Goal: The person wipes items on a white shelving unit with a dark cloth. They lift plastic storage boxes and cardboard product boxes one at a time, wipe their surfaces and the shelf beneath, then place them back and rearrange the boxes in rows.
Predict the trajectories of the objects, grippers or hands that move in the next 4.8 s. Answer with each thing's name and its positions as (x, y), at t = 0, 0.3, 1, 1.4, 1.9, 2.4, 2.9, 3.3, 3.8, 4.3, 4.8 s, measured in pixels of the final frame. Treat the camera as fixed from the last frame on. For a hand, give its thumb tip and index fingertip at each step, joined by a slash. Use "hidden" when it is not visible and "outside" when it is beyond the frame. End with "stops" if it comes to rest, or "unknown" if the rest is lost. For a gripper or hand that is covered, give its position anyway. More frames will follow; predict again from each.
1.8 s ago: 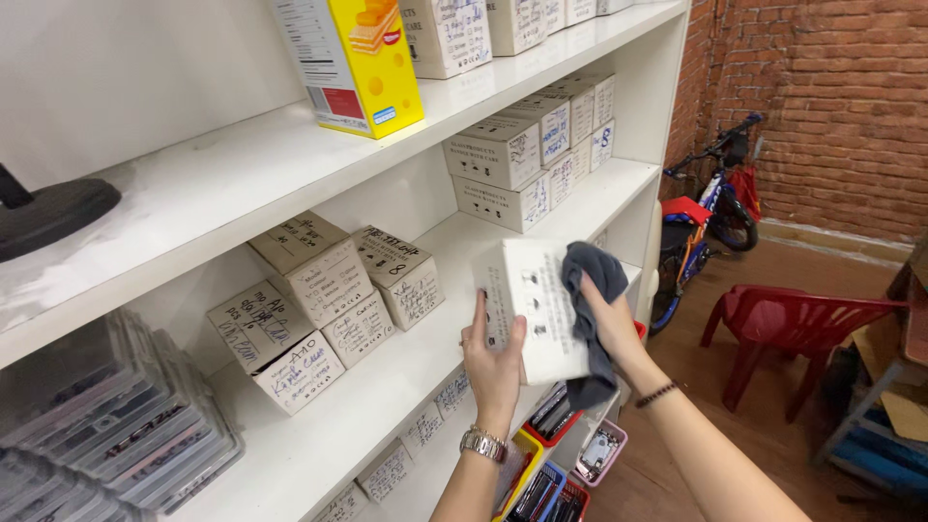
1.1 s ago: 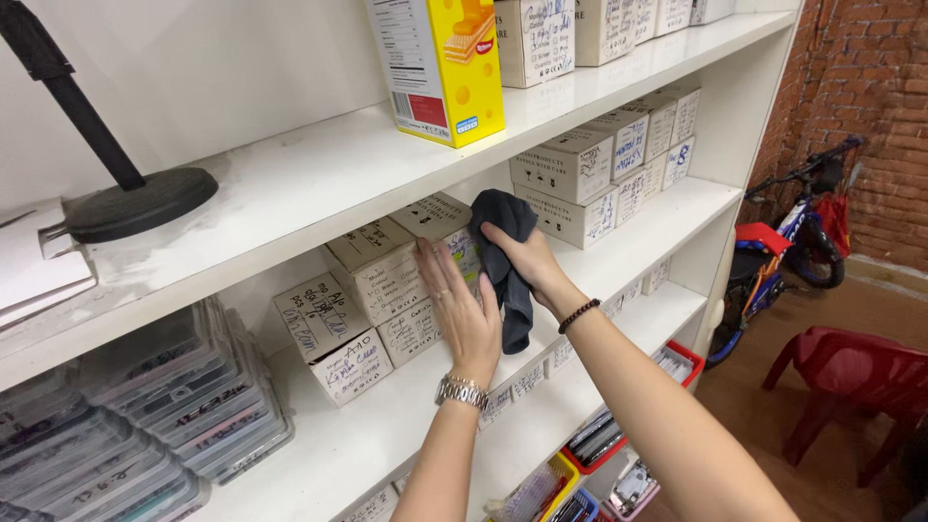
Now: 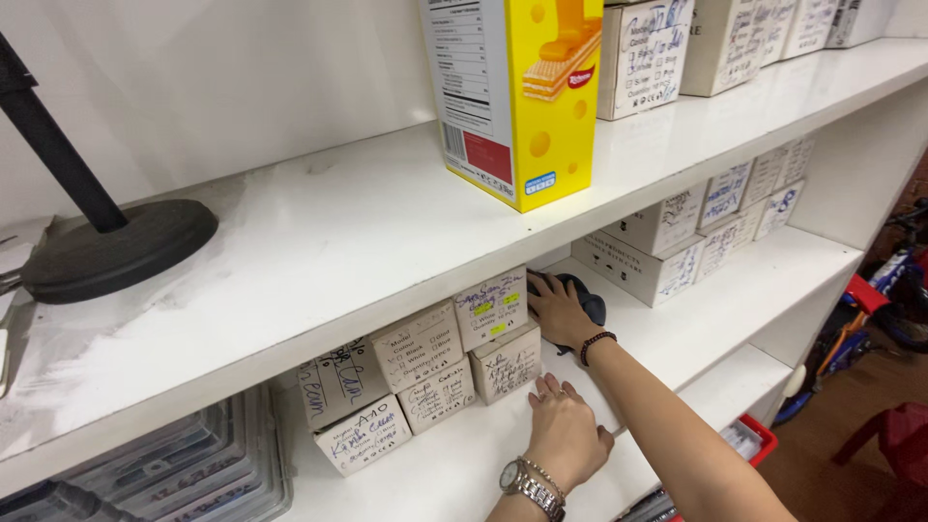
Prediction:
dark gray cloth: (576, 302) (573, 288) (675, 347) (620, 357) (676, 346) (592, 299) (651, 343) (624, 381) (599, 391) (643, 373) outside
left hand: (601, 435)/(561, 388) (595, 433)/(559, 388) (590, 428)/(557, 385) (588, 429)/(555, 390) (589, 420)/(554, 376) (603, 462)/(557, 409) (604, 459)/(562, 419) (596, 438)/(555, 388) (549, 396)/(516, 367) (498, 396)/(484, 372) (321, 461)/(338, 441)
right hand: (526, 313)/(516, 293) (561, 303)/(563, 279) (647, 354)/(653, 325) (599, 374)/(601, 345) (644, 348)/(655, 328) (551, 303)/(565, 276) (616, 350)/(627, 318) (611, 385)/(626, 359) (584, 408)/(596, 383) (622, 378)/(636, 353) outside

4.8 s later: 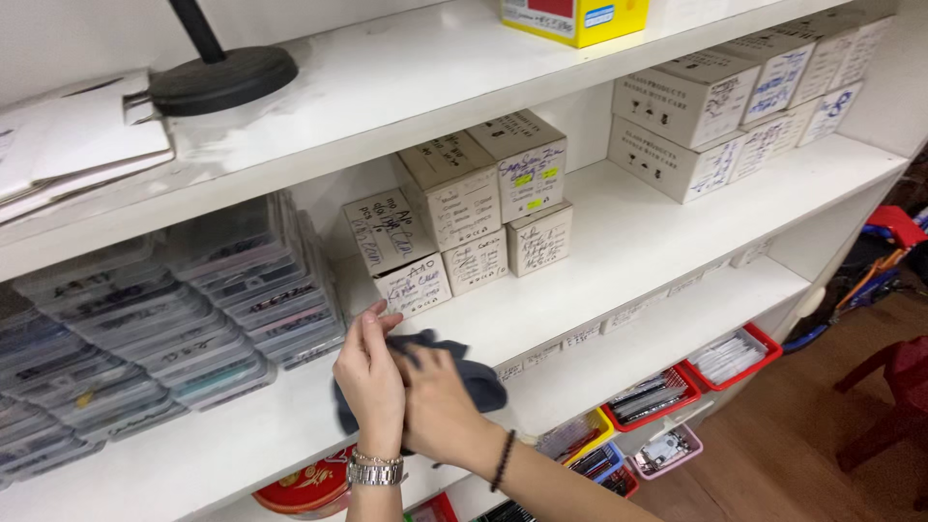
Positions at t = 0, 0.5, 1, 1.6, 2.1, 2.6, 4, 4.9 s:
dark gray cloth: (432, 380) (549, 320) (419, 366) (419, 366) (419, 366) (419, 366) (440, 375) (549, 306)
white cardboard box with yellow stickers: (525, 167) (525, 167) (525, 167) (525, 167) (526, 161) (572, 152) (610, 130) (610, 130)
white cardboard box with printed checklist: (452, 188) (452, 188) (452, 188) (452, 188) (452, 188) (494, 180) (575, 145) (575, 145)
white cardboard box marked A10: (397, 255) (397, 255) (397, 255) (397, 255) (398, 250) (442, 245) (514, 212) (514, 212)
white cardboard box with handwritten checklist: (476, 262) (476, 262) (476, 262) (476, 262) (476, 259) (515, 253) (594, 215) (594, 215)
white cardboard box with black handwriting: (541, 239) (541, 239) (541, 239) (541, 239) (536, 234) (570, 230) (643, 192) (643, 192)
left hand: (372, 317)/(384, 307) (347, 334)/(356, 323) (452, 284)/(451, 271) (476, 262)/(430, 230) (375, 242)/(360, 243) (427, 247)/(400, 230) (366, 292)/(370, 280) (276, 277)/(213, 257)
right hand: (391, 419)/(393, 378) (521, 331)/(537, 303) (528, 257)/(539, 241) (509, 247)/(573, 188) (538, 209)/(567, 193) (579, 205)/(592, 195) (405, 356)/(394, 313) (315, 190)/(336, 210)

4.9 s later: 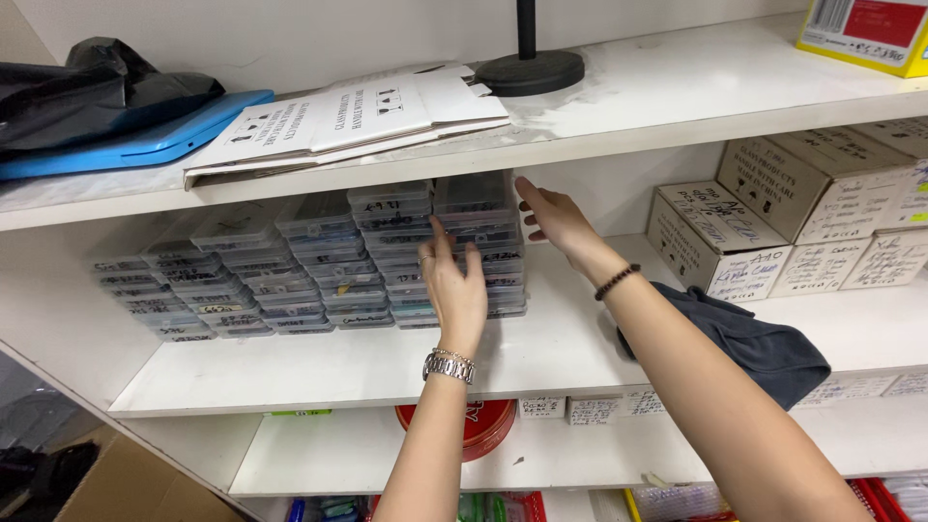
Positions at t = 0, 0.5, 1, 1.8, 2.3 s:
clear plastic case with dark phone part: (474, 196) (495, 192) (563, 261) (551, 271) (549, 276)
left hand: (469, 244)/(429, 215) (492, 244)/(458, 207) (518, 311)/(519, 304) (526, 332)/(520, 320) (485, 300)/(473, 281)
right hand: (521, 179)/(525, 202) (523, 171)/(520, 173) (580, 268)/(589, 262) (576, 277)/(581, 269) (547, 234)/(561, 224)

